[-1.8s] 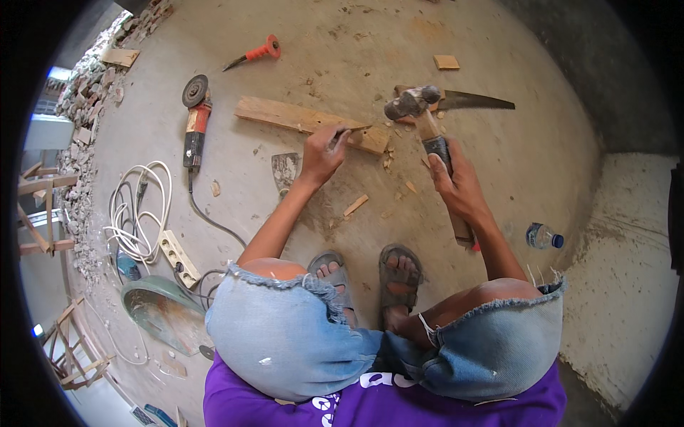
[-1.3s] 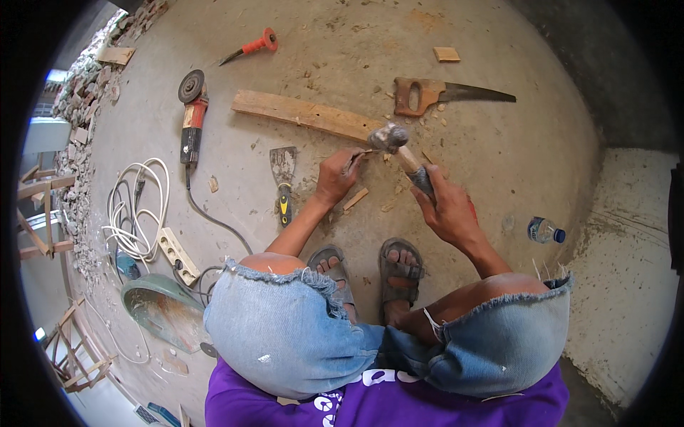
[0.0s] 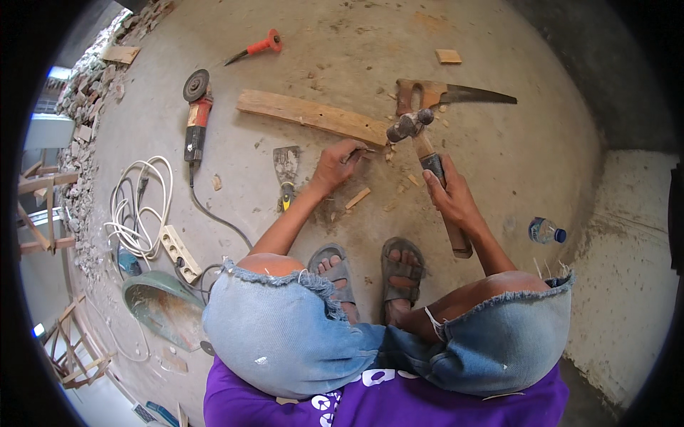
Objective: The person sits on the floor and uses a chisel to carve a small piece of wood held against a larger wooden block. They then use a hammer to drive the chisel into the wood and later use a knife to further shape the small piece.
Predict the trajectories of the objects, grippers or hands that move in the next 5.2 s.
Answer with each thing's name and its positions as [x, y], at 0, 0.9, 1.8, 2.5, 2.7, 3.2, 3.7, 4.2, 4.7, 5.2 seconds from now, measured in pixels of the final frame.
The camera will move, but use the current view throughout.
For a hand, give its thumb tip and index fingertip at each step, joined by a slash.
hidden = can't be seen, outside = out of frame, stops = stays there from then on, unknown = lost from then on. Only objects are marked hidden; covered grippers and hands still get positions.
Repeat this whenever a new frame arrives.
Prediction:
ball-peen hammer: [426, 155] [410, 184] [417, 162] [411, 162] [420, 159] [404, 166] [418, 160] [419, 164] [407, 163] [404, 168]
left hand: [362, 155]/[365, 148] [366, 160]/[363, 157] stops
right hand: [426, 174]/[433, 170] [408, 197]/[414, 193] [419, 187]/[428, 170] [418, 183]/[426, 169] [420, 183]/[430, 171] [414, 187]/[421, 174] [421, 184]/[431, 172] [417, 186]/[426, 176] [415, 185]/[424, 174] [412, 189]/[420, 177]

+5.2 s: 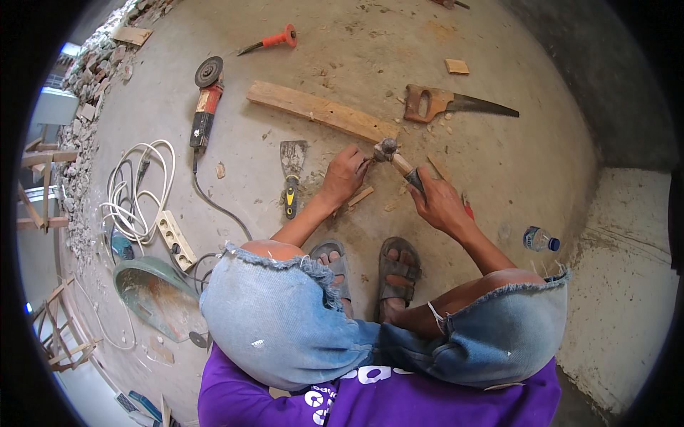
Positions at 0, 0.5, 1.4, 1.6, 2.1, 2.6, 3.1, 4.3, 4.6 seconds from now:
ball-peen hammer: [406, 169] [404, 171] [409, 169] [406, 171] [419, 171] [416, 182] [416, 184] [410, 181] [407, 177]
small wooden wedge: [368, 161] [364, 164] [367, 163] [364, 163] [376, 158] [376, 160] [374, 162] [356, 166] [355, 167]
left hand: [368, 165]/[363, 160] [366, 167]/[364, 161] [365, 166]/[364, 159] [368, 167]/[366, 160] [374, 171]/[367, 169] [379, 176]/[374, 172] [371, 170]/[372, 154] [360, 171]/[358, 160] [357, 172]/[355, 161]
right hand: [412, 190]/[421, 179] [411, 191]/[419, 179] [415, 187]/[423, 176] [414, 191]/[422, 180] [419, 189]/[429, 182] [416, 196]/[426, 194] [416, 198]/[424, 194] [406, 198]/[415, 188] [404, 195]/[413, 187]

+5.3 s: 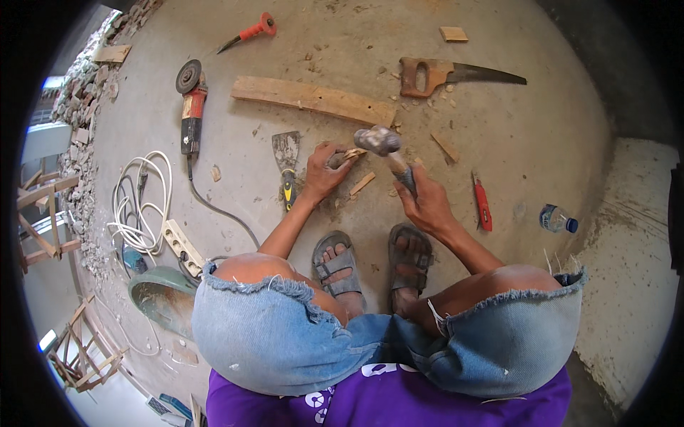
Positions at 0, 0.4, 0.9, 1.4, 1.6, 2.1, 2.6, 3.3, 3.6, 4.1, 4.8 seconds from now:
ball-peen hammer: [399, 167] [395, 162] [406, 165] [422, 171] [424, 168] [430, 158] [416, 130] [419, 105] [426, 100] [406, 106] [423, 120]
small wooden wedge: [349, 155] [347, 156] [351, 157] [334, 140] [338, 138] [358, 114] stops
left hand: [350, 161]/[347, 149] [349, 163]/[345, 151] [347, 165]/[343, 155] [327, 136]/[337, 135] [329, 132]/[339, 134] [359, 121]/[354, 115] stops
right hand: [396, 185]/[406, 172] [401, 180]/[411, 168] [406, 184]/[416, 173] [418, 183]/[422, 180] [420, 180]/[425, 180] [428, 172]/[432, 170] [414, 148]/[420, 141] [410, 127]/[419, 120] [413, 123]/[424, 113] [402, 132]/[414, 121] [422, 136]/[429, 132]

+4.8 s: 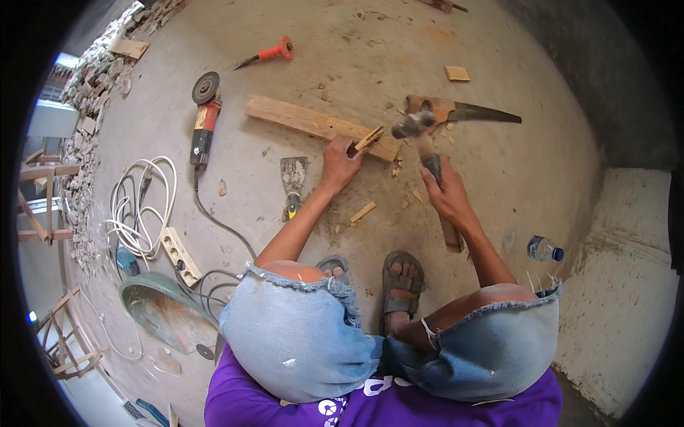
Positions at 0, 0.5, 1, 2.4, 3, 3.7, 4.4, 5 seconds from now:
ball-peen hammer: [429, 157] [456, 200] [437, 203] stops
small wooden wedge: [368, 140] [373, 172] [378, 186] [382, 202] [381, 198] [294, 172] [367, 207] [366, 236]
split-off wood sliver: hidden hidden hidden hidden hidden [436, 189] [395, 200] [395, 200]
left hand: [367, 150]/[361, 144] [368, 181]/[368, 176] [378, 201]/[373, 189] [380, 216]/[379, 203] [375, 208]/[381, 208] [293, 167]/[300, 161] [368, 208]/[363, 187] [366, 242]/[370, 231]
right hand: [425, 172]/[432, 168] [447, 188]/[456, 181] [388, 186]/[391, 193] [389, 192]/[390, 200] [394, 188]/[388, 200] [432, 184]/[432, 191] [389, 208]/[387, 219] [371, 224]/[377, 235]

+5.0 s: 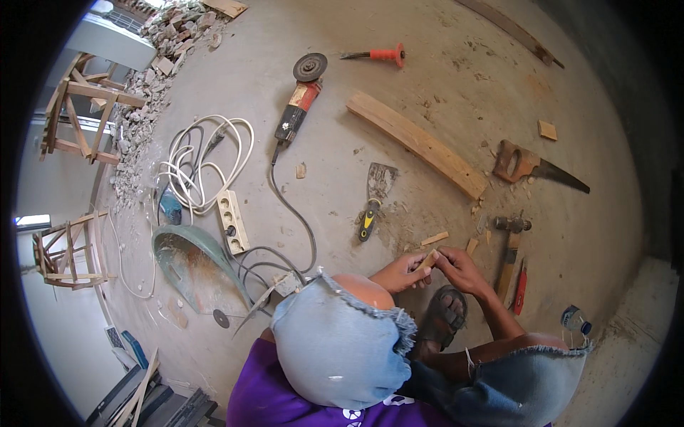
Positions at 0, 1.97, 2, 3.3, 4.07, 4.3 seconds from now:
small wooden wedge: [427, 262] [432, 208] [433, 209] [422, 219] [436, 214] [413, 216]
red utility knife: [520, 288] [453, 219] [454, 218] hidden [459, 216] [457, 219]
left hand: [427, 267]/[430, 257] [432, 227]/[435, 235] [433, 230]/[435, 238] [415, 233]/[414, 247] [431, 228]/[430, 242] [401, 222]/[401, 241]
right hand: [437, 252]/[437, 263] [451, 222]/[465, 219] [454, 216]/[466, 214] [523, 170]/[519, 174] [468, 212]/[477, 210] [562, 178]/[554, 179]

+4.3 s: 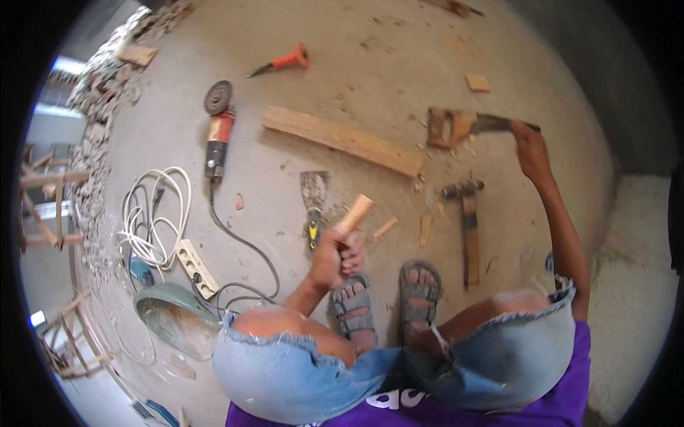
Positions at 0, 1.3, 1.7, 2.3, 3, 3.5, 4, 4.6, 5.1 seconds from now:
small wooden wedge: [355, 216] [375, 232] [358, 223] [362, 221] [371, 231] [369, 238] [378, 254] [403, 214] [433, 216]
red utility knife: [405, 205] [405, 218] [423, 197] [383, 229] [386, 236] hidden hidden [433, 214] [446, 206]
left hand: [343, 225]/[349, 244] [368, 238]/[380, 243] [351, 227]/[360, 239] [350, 220]/[363, 237] [358, 223]/[377, 242] [358, 226]/[371, 251] [363, 234]/[372, 263] [402, 227]/[409, 227] [325, 293]/[326, 292]
right hand: [513, 134]/[506, 136] [419, 226]/[419, 211] [425, 213]/[430, 201] [380, 237]/[399, 229] [383, 243]/[402, 235] [410, 208]/[420, 209] [428, 189]/[431, 189] [407, 222]/[409, 218] [430, 214]/[434, 213]

